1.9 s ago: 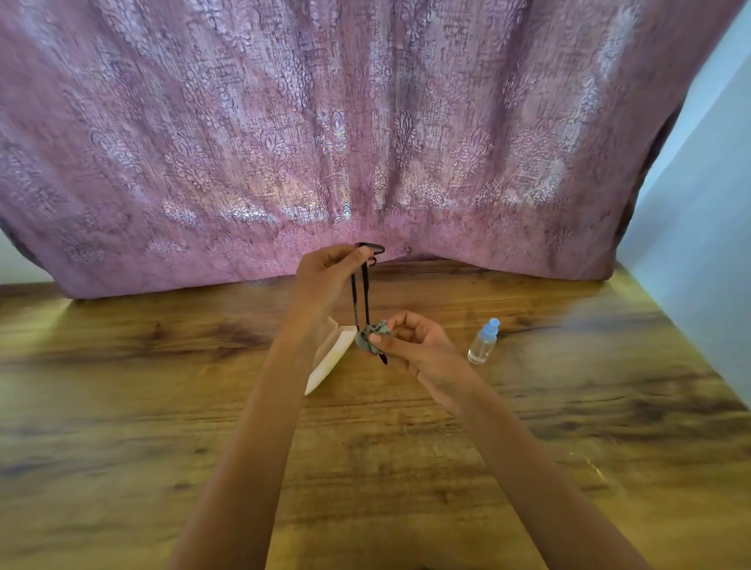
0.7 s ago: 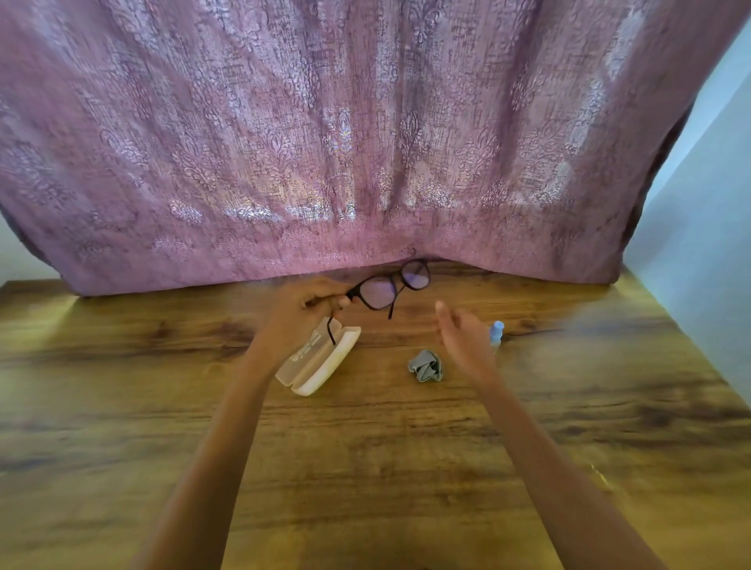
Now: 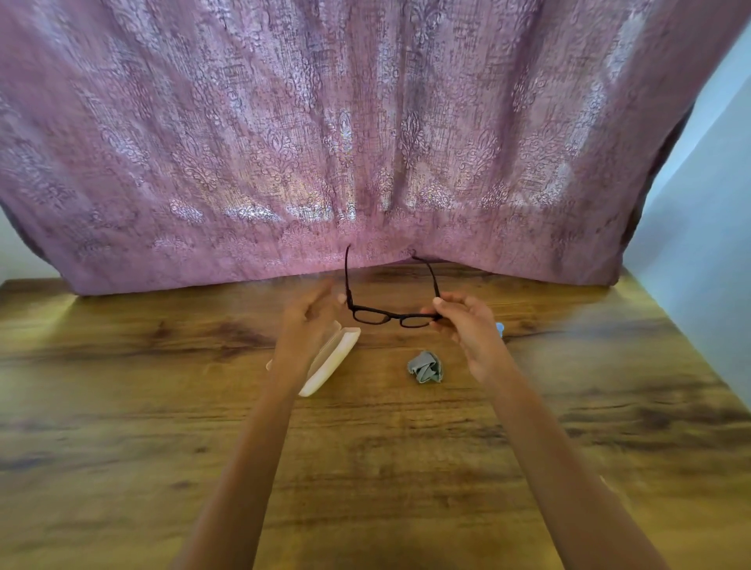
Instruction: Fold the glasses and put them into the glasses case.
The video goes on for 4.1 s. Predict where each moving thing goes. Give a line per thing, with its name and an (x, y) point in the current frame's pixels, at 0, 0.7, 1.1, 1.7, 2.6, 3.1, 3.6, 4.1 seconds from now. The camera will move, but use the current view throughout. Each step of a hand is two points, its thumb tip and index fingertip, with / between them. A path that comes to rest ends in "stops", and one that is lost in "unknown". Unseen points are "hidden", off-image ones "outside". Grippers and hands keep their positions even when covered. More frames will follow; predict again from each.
black-framed eyeglasses: (394, 316) (383, 325) (376, 333) (365, 343) (367, 365) (354, 372) (357, 377) (365, 368)
translucent plastic glasses case: (329, 358) (329, 358) (329, 358) (317, 357) (352, 361) (358, 362) stops
left hand: (343, 297)/(336, 281) (340, 302)/(344, 297) (338, 329)/(347, 325) (307, 332)/(309, 337) (325, 338)/(329, 331) (337, 335)/(341, 330) (338, 334)/(342, 328) (333, 338)/(340, 328)
right hand: (436, 302)/(438, 296) (416, 320)/(412, 316) (418, 320)/(416, 314) (404, 329)/(400, 322) (405, 345)/(405, 342) (393, 365)/(399, 359) (392, 373)/(399, 368) (432, 353)/(436, 342)

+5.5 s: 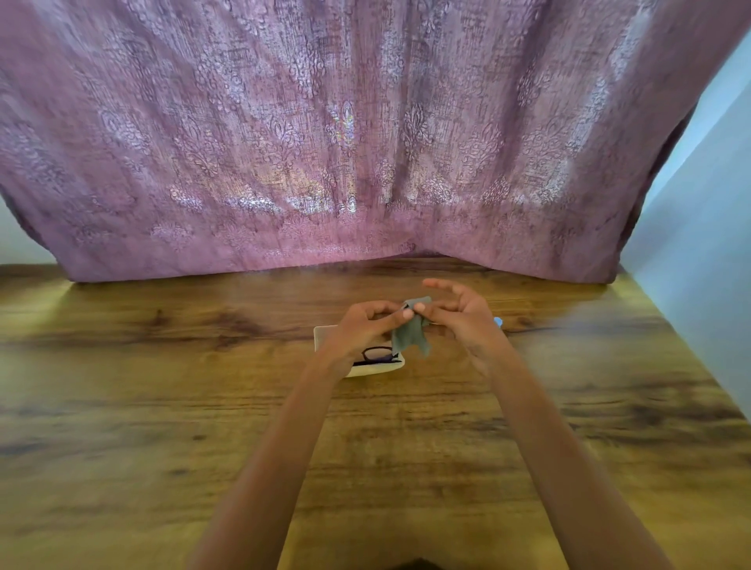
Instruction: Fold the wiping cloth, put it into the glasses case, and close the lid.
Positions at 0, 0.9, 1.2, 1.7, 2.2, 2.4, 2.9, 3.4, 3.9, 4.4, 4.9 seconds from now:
grey-green wiping cloth: (411, 327) (409, 319) (409, 315) (401, 318) (389, 326) (386, 329) (375, 326) (381, 334) (351, 355) (371, 366) (381, 364)
left hand: (411, 314)/(413, 316) (395, 311)/(396, 295) (393, 297)/(395, 298) (388, 327)/(389, 305) (368, 308)/(378, 314) (373, 309)/(379, 316) (365, 324)/(366, 313) (324, 332)/(318, 334) (329, 334)/(326, 335) (328, 337)/(325, 334) (337, 339)/(331, 332)
right hand: (415, 307)/(421, 284) (414, 316)/(416, 299) (414, 299)/(415, 301) (409, 317)/(408, 299) (406, 319)/(399, 319) (401, 326)/(395, 323) (384, 327)/(386, 321) (382, 325)/(387, 320) (358, 349)/(362, 347) (377, 358)/(393, 354) (399, 323)/(400, 323)

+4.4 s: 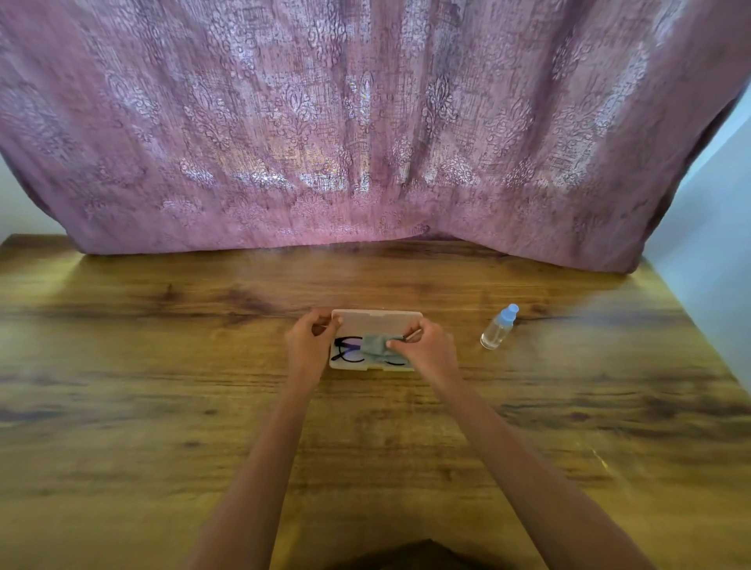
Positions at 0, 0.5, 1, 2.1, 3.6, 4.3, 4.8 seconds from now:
translucent plastic glasses case: (375, 340) (382, 339) (382, 343) (381, 337) (396, 309) stops
small clear spray bottle with blue cap: (499, 327) (499, 327) (499, 327) (499, 327) (506, 321) (463, 296) (461, 299)
left hand: (338, 318)/(335, 315) (348, 319)/(341, 312) (358, 371)/(342, 315) (352, 351)/(355, 320) (371, 326)/(352, 295) stops
right hand: (388, 340)/(404, 337) (411, 306)/(412, 306) (415, 324)/(411, 316) (412, 350)/(407, 320) (471, 327)/(505, 309) (449, 306)/(458, 294) (444, 311)/(459, 291)

